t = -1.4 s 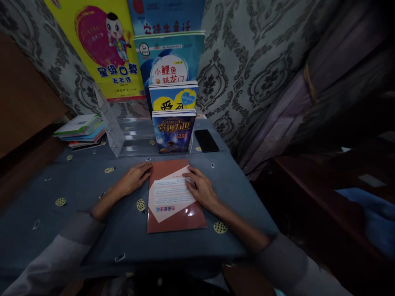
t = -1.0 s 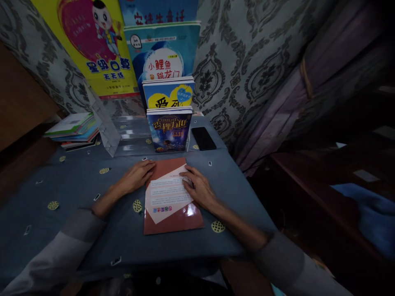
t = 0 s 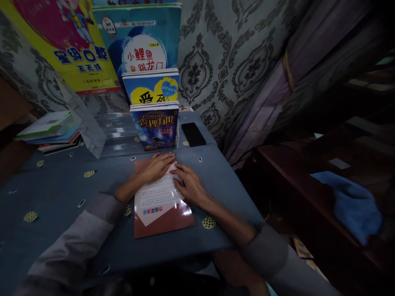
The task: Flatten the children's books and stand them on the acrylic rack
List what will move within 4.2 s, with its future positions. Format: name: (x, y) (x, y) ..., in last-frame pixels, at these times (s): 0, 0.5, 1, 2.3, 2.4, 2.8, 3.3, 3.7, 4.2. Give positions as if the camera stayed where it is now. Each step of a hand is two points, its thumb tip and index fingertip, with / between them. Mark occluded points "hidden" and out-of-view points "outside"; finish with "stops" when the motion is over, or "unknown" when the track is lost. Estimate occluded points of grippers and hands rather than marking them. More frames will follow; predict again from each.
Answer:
left hand: (170, 164)/(176, 159) (170, 166)/(178, 163) (170, 168)/(180, 167) (179, 206)/(187, 207) (179, 213)/(188, 212) (175, 235)/(191, 229) (147, 252)/(163, 233) (117, 258)/(141, 234) (142, 259)/(146, 235)
right hand: (175, 179)/(168, 173) (177, 177)/(169, 173) (178, 179)/(170, 176) (188, 219)/(177, 215) (190, 226)/(177, 222) (195, 248)/(181, 243) (192, 250)/(181, 246) (190, 247)/(180, 244) (186, 243)/(179, 227)

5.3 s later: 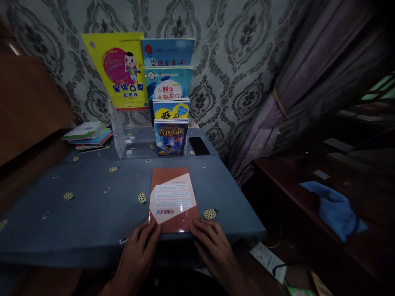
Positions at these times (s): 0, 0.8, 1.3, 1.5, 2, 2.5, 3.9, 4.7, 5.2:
children's picture book with reddish-brown and white cover: (173, 198) (174, 201) (175, 203) (175, 202) (177, 182) (176, 174) (177, 178) (174, 171) (170, 176)
left hand: (150, 239)/(160, 225) (150, 242)/(160, 229) (149, 243)/(160, 229) (151, 236)/(161, 225) (157, 195)/(162, 189) (156, 174)/(161, 179) unknown
right hand: (200, 238)/(188, 228) (202, 239)/(191, 230) (204, 233)/(195, 230) (205, 225)/(199, 223) (206, 185)/(200, 184) (196, 182)/(189, 181) (190, 173)/(187, 159) (187, 169)/(186, 175) (185, 168)/(183, 176)

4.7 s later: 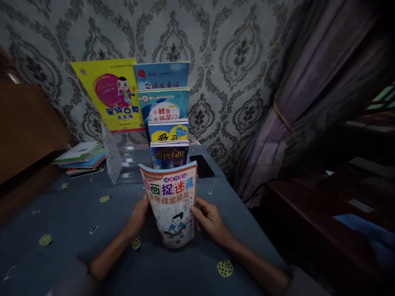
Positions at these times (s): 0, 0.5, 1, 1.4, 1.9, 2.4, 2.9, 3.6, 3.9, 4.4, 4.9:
children's picture book with reddish-brown and white cover: (172, 207) (168, 212) (156, 224) (157, 222) (156, 218) (157, 217) (158, 222) (174, 219) (173, 218) (173, 216) (174, 219)
right hand: (189, 206)/(187, 212) (186, 204)/(185, 212) (188, 202)/(190, 204) (186, 212)/(187, 207) (187, 209)/(185, 203) (187, 203)/(186, 202) (189, 215)/(186, 203) (188, 184)/(188, 180) (190, 190)/(188, 187) (192, 209)/(187, 205) (192, 210)/(185, 206)

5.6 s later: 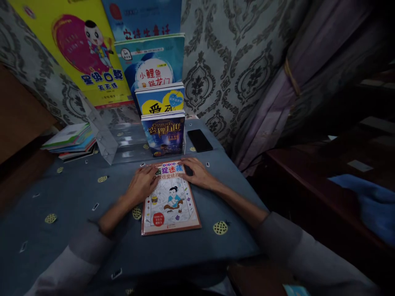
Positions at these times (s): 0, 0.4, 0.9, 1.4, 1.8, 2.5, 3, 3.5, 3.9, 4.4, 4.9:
children's picture book with reddish-brown and white cover: (169, 197) (162, 199) (138, 194) (139, 192) (137, 193) (167, 192) (175, 192) stops
left hand: (158, 177)/(160, 171) (157, 177)/(160, 172) (162, 177)/(162, 173) (163, 180)/(166, 177) (168, 209)/(175, 193) (150, 185)/(148, 175) (162, 184)/(160, 172) (161, 183)/(160, 173) (175, 201)/(173, 183) (184, 213)/(186, 202) (200, 211)/(200, 199)
right hand: (180, 175)/(177, 164) (181, 173)/(179, 167) (179, 186)/(172, 186) (179, 186)/(170, 185) (179, 185)/(172, 182) (181, 180)/(176, 173) (183, 180)/(179, 168) (192, 217)/(187, 187) (193, 216)/(187, 186) (203, 217)/(195, 190) (197, 177)/(191, 169)

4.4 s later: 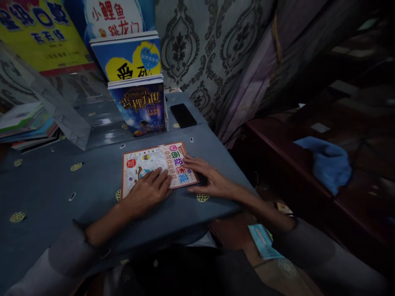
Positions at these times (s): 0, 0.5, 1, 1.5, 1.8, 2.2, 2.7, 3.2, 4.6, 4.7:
left hand: (170, 188)/(171, 177) (185, 184)/(185, 172) (185, 185)/(184, 174) (184, 183)/(183, 177) (184, 183)/(183, 177) (185, 186)/(183, 178) (123, 169)/(127, 163) (124, 188)/(127, 181) (134, 204)/(134, 205) (138, 189)/(136, 188)
right hand: (187, 188)/(179, 164) (181, 152)/(175, 145) (204, 183)/(191, 172) (209, 183)/(200, 167) (208, 183)/(200, 167) (199, 188)/(188, 174) (193, 174)/(184, 170) (135, 208)/(127, 211) (149, 212)/(141, 213) (154, 210)/(146, 210)

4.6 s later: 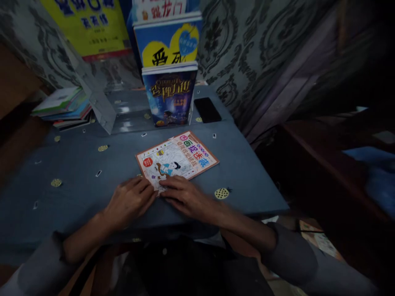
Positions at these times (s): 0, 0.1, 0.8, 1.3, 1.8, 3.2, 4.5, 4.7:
children's picture book with reddish-brown and white cover: (176, 160) (175, 164) (173, 166) (171, 147) (177, 148) (136, 151) (140, 155) (141, 155)
left hand: (153, 189)/(152, 191) (157, 176)/(155, 175) (170, 137)/(166, 142) (156, 126)/(160, 126) (163, 152)/(165, 138) unknown
right hand: (166, 199)/(159, 199) (171, 198)/(163, 197) (184, 184)/(186, 186) (185, 156)/(193, 160) (196, 155)/(203, 164) (150, 140)/(154, 146) (152, 143)/(155, 149) (153, 143)/(155, 149)

